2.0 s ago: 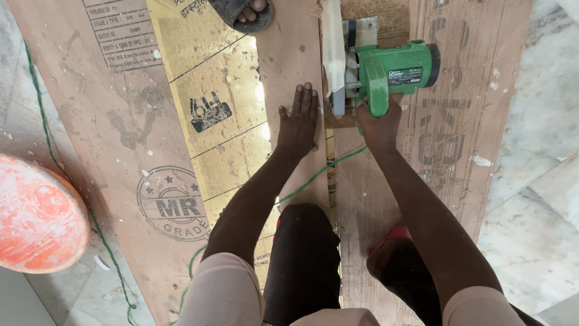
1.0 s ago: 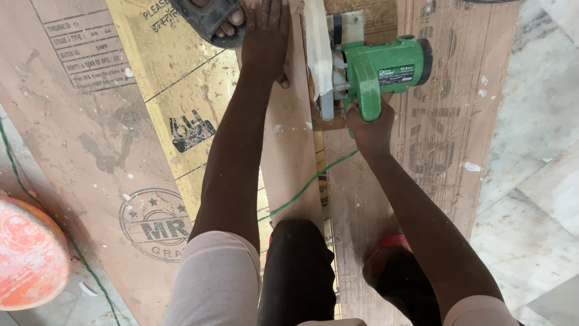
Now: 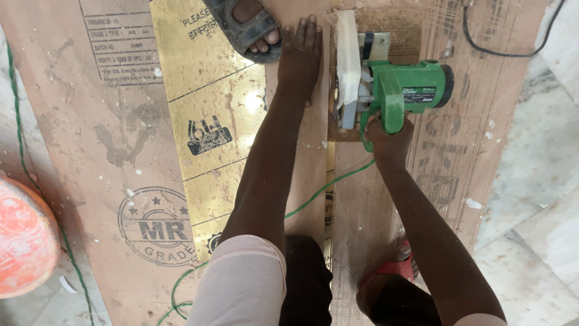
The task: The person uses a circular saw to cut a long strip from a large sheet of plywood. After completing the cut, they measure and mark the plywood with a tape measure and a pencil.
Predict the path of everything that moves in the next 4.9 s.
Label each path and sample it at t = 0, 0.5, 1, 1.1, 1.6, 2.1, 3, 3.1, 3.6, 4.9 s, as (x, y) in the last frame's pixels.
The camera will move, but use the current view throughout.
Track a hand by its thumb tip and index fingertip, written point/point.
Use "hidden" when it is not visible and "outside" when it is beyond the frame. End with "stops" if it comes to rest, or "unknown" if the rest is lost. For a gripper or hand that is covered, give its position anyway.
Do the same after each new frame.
green circular saw: (389, 86) (389, 77) (391, 69) (390, 65) (389, 52) (393, 33) outside outside (506, 92) outside
green power cord: (321, 190) (321, 190) (321, 190) (321, 190) (321, 190) (321, 190) (321, 190) (321, 190) (321, 190) outside
left hand: (314, 53)/(318, 26) (315, 54)/(319, 25) (316, 52)/(319, 24) (316, 53)/(319, 25) (316, 54)/(318, 27) (316, 56)/(319, 27) (312, 69)/(321, 26) (309, 81)/(318, 33) (313, 128)/(302, 93) outside
right hand: (373, 119)/(375, 116) (375, 109)/(375, 107) (376, 99)/(376, 96) (377, 96)/(375, 94) (377, 84)/(374, 83) (378, 64)/(376, 63) outside outside outside/(569, 112) outside

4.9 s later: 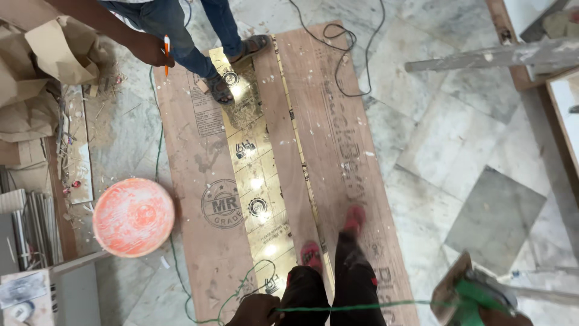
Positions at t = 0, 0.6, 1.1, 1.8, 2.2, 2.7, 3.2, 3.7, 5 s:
green circular saw: (470, 294) outside outside outside outside outside outside outside outside
green power cord: (344, 308) outside outside outside outside outside outside outside outside
long narrow plywood strip: (285, 154) (285, 154) (285, 154) (285, 154) (285, 154) (285, 154) (285, 154) outside outside
left hand: (282, 316)/(276, 312) outside outside outside outside outside outside outside outside
right hand: (498, 291)/(481, 279) outside outside outside outside outside outside outside outside

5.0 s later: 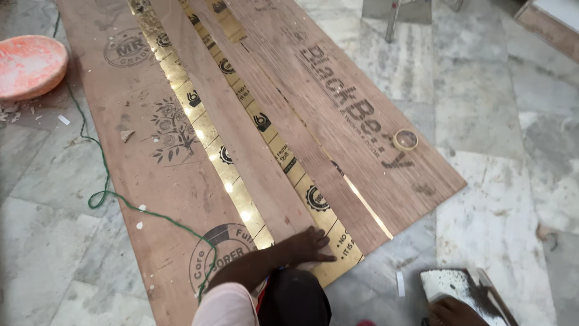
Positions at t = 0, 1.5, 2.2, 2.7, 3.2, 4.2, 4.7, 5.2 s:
long narrow plywood strip: (240, 140) (258, 156) (286, 164) (278, 215) stops
blue tape measure: hidden (277, 273) (234, 282) (228, 286) (227, 284) (283, 258) outside (319, 298)
thin gold and white offcut strip: (348, 184) (348, 184) (348, 184) (348, 184) (348, 184) (348, 184) (354, 188) (355, 166)
left hand: (297, 266)/(339, 260) (280, 281)/(280, 263) (239, 291)/(232, 270) (245, 301)/(223, 285) outside/(237, 311) (292, 267)/(277, 256) outside (326, 294)/(317, 290)
right hand: (420, 311)/(417, 319) (349, 232)/(344, 237) (368, 215)/(367, 221) (346, 254)/(353, 245) (347, 255)/(349, 243) (342, 220)/(343, 217) (385, 234)/(392, 231) (381, 203)/(378, 202)

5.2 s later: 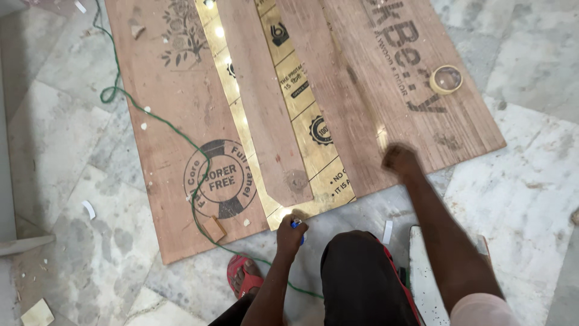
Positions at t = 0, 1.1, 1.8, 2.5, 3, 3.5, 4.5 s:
blue tape measure: (297, 226) (302, 217) (283, 189) (213, 230) (226, 236) (226, 254) (257, 243)
orange pencil: hidden hidden hidden hidden (342, 128) (360, 155) (332, 163)
thin gold and white offcut strip: (366, 100) outside stops
left hand: (305, 225)/(298, 220) (315, 222)/(305, 214) (292, 191)/(287, 187) (207, 224)/(213, 222) (226, 240)/(226, 240) (226, 259)/(226, 258) (256, 244)/(257, 243)
right hand: (389, 149)/(386, 148) (390, 124)/(402, 113) (306, 166)/(305, 163) (275, 206)/(278, 196) (335, 161)/(346, 145) (364, 164)/(376, 161) (331, 177)/(333, 174)

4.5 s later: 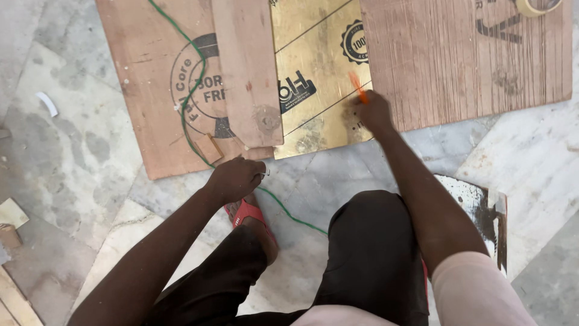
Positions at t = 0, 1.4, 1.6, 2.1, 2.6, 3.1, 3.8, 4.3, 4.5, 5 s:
blue tape measure: (261, 175) (310, 43) (322, 45) (333, 82) (337, 149) (319, 137) (310, 129) (310, 127) (312, 126) (321, 127)
orange pencil: (359, 89) hidden hidden outside (365, 119) (401, 111) (390, 109) (390, 106) (389, 108) (394, 110)
left hand: (260, 176)/(260, 174) (301, 48)/(304, 45) (314, 44)/(315, 45) (353, 54)/(350, 58) (348, 137)/(344, 133) (319, 135)/(318, 134) (311, 126)/(310, 118) (312, 126)/(310, 117) (314, 126)/(313, 117) (320, 126)/(320, 121)

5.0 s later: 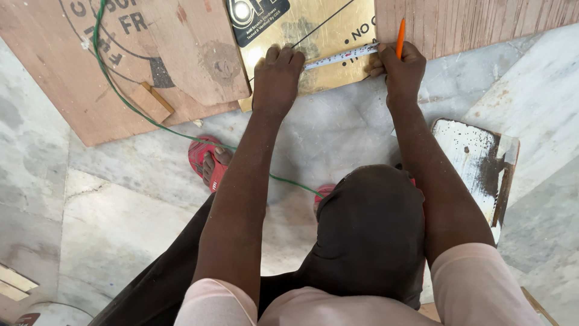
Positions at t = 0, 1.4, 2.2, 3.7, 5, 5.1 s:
blue tape measure: (299, 68) (302, 72) (294, 85) (306, 60) (288, 89) (286, 89)
orange pencil: (401, 39) (411, 36) (331, 71) (366, 87) (446, 72) (446, 67)
right hand: (382, 45)/(382, 49) (405, 39)/(406, 36) (346, 62)/(328, 59) (344, 93)/(360, 92) (442, 37)/outside (438, 35)/outside

